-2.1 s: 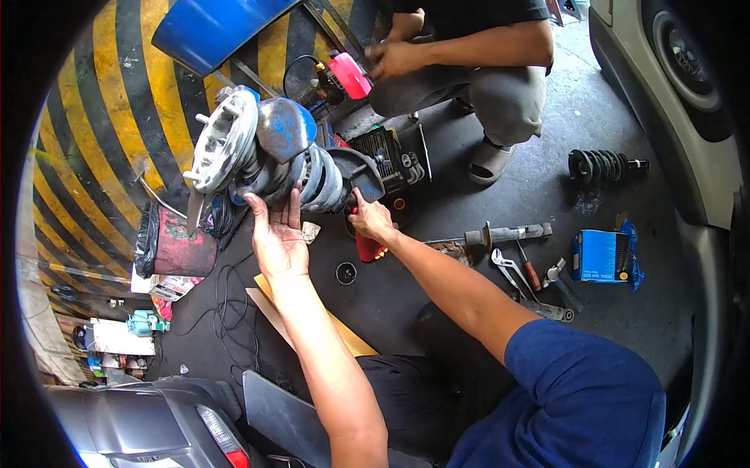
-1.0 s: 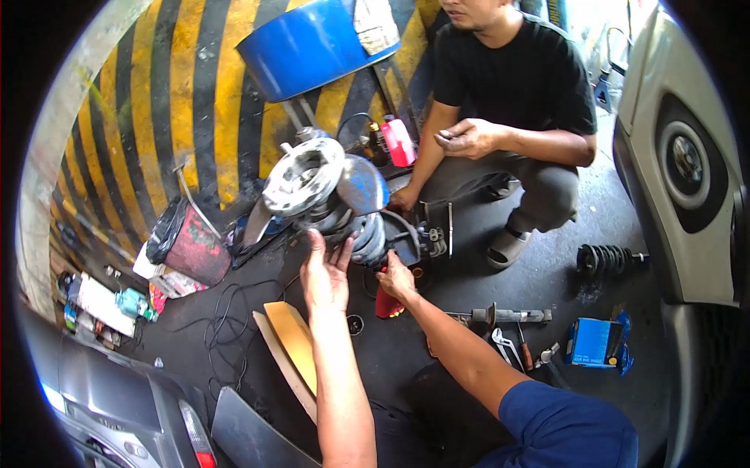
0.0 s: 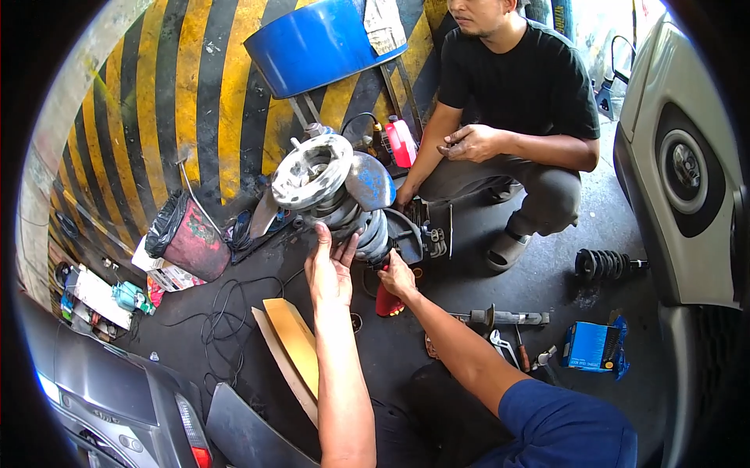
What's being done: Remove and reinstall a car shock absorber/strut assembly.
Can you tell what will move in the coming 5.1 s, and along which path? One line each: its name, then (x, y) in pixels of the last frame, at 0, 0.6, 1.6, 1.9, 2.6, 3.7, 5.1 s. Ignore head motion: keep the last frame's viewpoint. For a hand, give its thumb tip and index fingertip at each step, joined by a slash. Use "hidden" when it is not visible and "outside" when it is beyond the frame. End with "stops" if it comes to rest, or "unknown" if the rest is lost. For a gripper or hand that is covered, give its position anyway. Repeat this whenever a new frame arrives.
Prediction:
coil-spring strut assembly with silver top mount: (336, 207) (338, 203) (333, 207) (333, 207) (334, 207) (336, 207) (320, 198)
red cloth with yellow edge: (388, 302) (388, 301) (394, 302) (394, 303) (395, 302) (393, 302) (524, 378)
right hand: (379, 271)/(390, 246) (379, 270)/(389, 245) (377, 270)/(389, 244) (377, 271)/(388, 244) (379, 271)/(389, 244) (378, 271)/(389, 245) (512, 353)/(516, 352)

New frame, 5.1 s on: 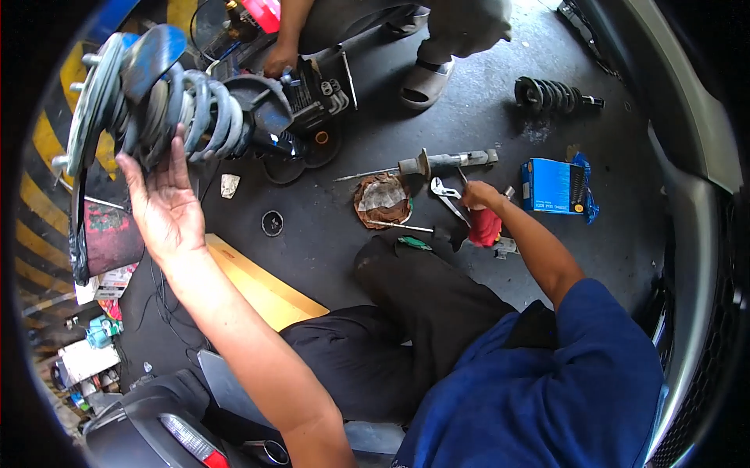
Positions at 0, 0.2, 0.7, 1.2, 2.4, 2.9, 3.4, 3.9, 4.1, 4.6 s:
coil-spring strut assembly with silver top mount: (164, 115) (166, 115) (187, 106) (218, 83) (228, 72) (226, 71) (218, 80) (213, 88) (214, 90) (156, 120)
red cloth with yellow edge: (484, 227) (497, 232) (527, 244) (504, 201) outside outside outside (512, 202) (520, 217) (405, 198)
ball-peen hammer: hidden hidden (511, 200) (481, 125) hidden hidden hidden (455, 152) (483, 170) (487, 175)
left hand: (121, 162)/(143, 132) (126, 165)/(152, 137) (317, 173)/(294, 175) (300, 121)/(272, 134) (285, 112)/(266, 111) (283, 112)/(261, 108) (281, 116)/(271, 109) (277, 112)/(263, 108) (284, 119)/(268, 116) (163, 165)/(172, 165)
right hand: (463, 200)/(467, 198) (475, 201)/(482, 200) (513, 205)/(515, 203) (495, 156)/(495, 147) unknown

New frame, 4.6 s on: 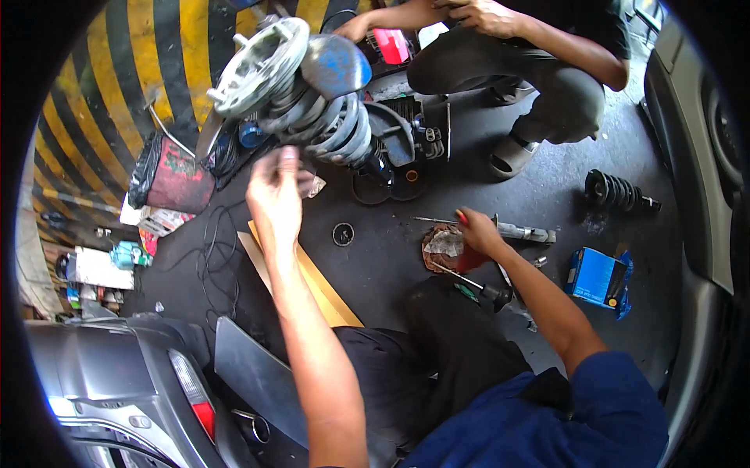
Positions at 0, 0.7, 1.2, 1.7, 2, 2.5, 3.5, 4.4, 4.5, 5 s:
coil-spring strut assembly with silver top mount: (299, 108) (308, 98) (303, 94) (305, 100) (304, 110) (308, 102) (297, 100) (307, 107) (311, 107) (310, 96)
red cloth with yellow edge: (470, 255) (397, 214) (514, 285) (539, 329) (561, 304) (486, 201) (467, 254) (394, 211) (400, 210) (413, 199)
ball-peen hammer: (545, 255) (553, 271) (546, 274) (542, 276) (536, 277) (469, 118) (526, 278) (526, 278) (526, 278) hidden
left hand: (296, 149)/(297, 152) (331, 110)/(312, 117) (285, 136)/(302, 117) (260, 135)/(291, 115) (264, 135)/(288, 118) (272, 128)/(294, 117) (273, 124)/(299, 110) (278, 129)/(295, 119) (284, 129)/(300, 121) (299, 112)/(305, 108)
right hand: (458, 224)/(460, 211) (376, 178)/(386, 150) (498, 249)/(504, 236) (524, 287)/(539, 285) (529, 287)/(542, 284) (455, 148)/(469, 155) (449, 219)/(453, 201) (364, 190)/(377, 176) (370, 189)/(384, 179) (368, 192)/(367, 179)

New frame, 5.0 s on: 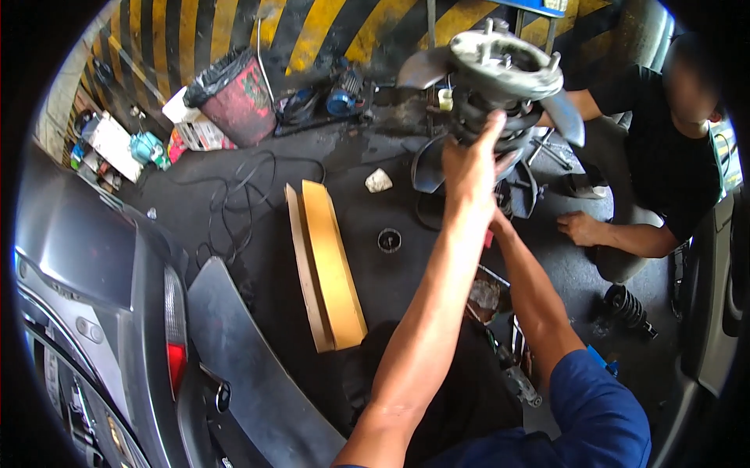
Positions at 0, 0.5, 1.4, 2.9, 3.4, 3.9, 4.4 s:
coil-spring strut assembly with silver top mount: (495, 108) (504, 113) (491, 122) (468, 188) (470, 266) (465, 287) (442, 291)
red cloth with yellow edge: (487, 239) (514, 270) (483, 259) (488, 295) (494, 330) (500, 350) (496, 356)
left hand: (499, 116)/(483, 113) (527, 125)/(509, 121) (510, 139)/(486, 102) (502, 233)/(474, 201) (473, 304)/(450, 277) (467, 319)/(441, 292) (420, 250)/(414, 259)
right hand: (453, 214)/(454, 201) (475, 220)/(473, 206) (460, 226)/(470, 209) (458, 280)/(455, 261) (525, 248)/(486, 251) (516, 271)/(479, 268) (479, 284)/(459, 290)

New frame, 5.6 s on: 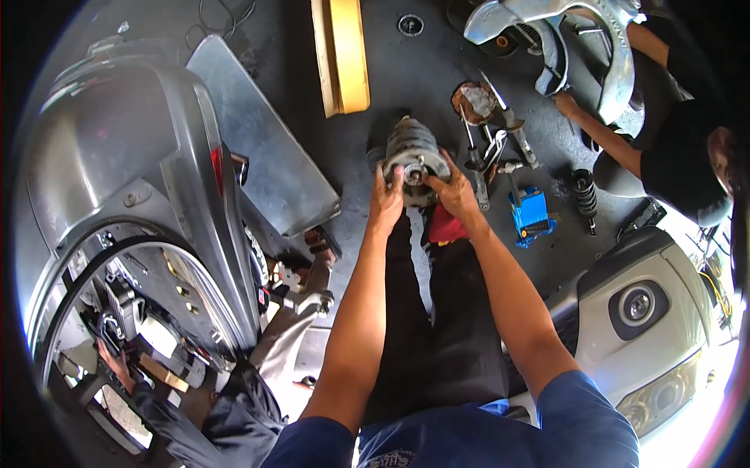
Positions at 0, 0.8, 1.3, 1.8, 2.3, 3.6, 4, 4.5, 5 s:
coil-spring strut assembly with silver top mount: (412, 161) (414, 158) (399, 154) (394, 144) (383, 142) (404, 150) (430, 138) (455, 155) (454, 243)
red cloth with yellow edge: (445, 226) (445, 223) (442, 233) (467, 207) (482, 182) (490, 209) (457, 312) (356, 361) (287, 363)
silver groove-joint pliers with screwdriver and socket: (496, 147) (496, 147) (496, 147) (496, 147) (491, 138) (493, 161) (479, 267) (419, 357) (339, 362)
left hand: (402, 163)/(395, 157) (411, 161)/(393, 145) (400, 152)/(395, 135) (379, 144)/(370, 129) (372, 150)/(358, 124) (387, 155)/(388, 131) (437, 128)/(431, 119) (474, 162)/(458, 139) (467, 257)/(464, 231)
right hand: (428, 175)/(444, 147) (424, 173)/(440, 147) (442, 188)/(445, 181) (484, 183)/(486, 180) (487, 151)/(493, 149) (482, 170)/(486, 172) (459, 269)/(460, 273) (409, 352)/(396, 344) (334, 366)/(326, 355)

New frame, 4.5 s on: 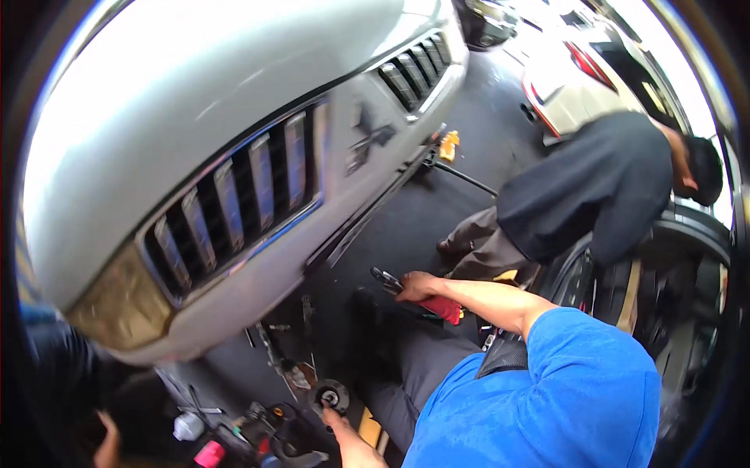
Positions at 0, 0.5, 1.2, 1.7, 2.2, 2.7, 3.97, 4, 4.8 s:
coil-spring strut assembly with silver top mount: (329, 398) (338, 351) (422, 238) (441, 205) (458, 159) (459, 124) (451, 121) (451, 123) (449, 110)
red cloth with yellow edge: (443, 308) (495, 330) hidden hidden hidden hidden (535, 112) (531, 107) (468, 51)
silver groove-joint pliers with screwdriver and socket: (388, 281) (462, 288) hidden hidden hidden hidden (520, 93) (515, 90) (444, 48)
left hand: (320, 399)/(325, 402) (331, 347)/(329, 352) (428, 230)/(415, 230) (444, 199)/(433, 194) (461, 153)/(452, 155) (461, 119)/(456, 124) (450, 115)/(447, 127) (451, 117)/(448, 128) (446, 107)/(446, 115)
right hand: (395, 301)/(405, 294) (464, 304)/(468, 303) (478, 349)/(479, 356) (501, 305)/(497, 314) (494, 317)/(489, 330) (517, 274)/(515, 288) (520, 100)/(523, 105) (517, 97)/(521, 101) (451, 53)/(451, 54)

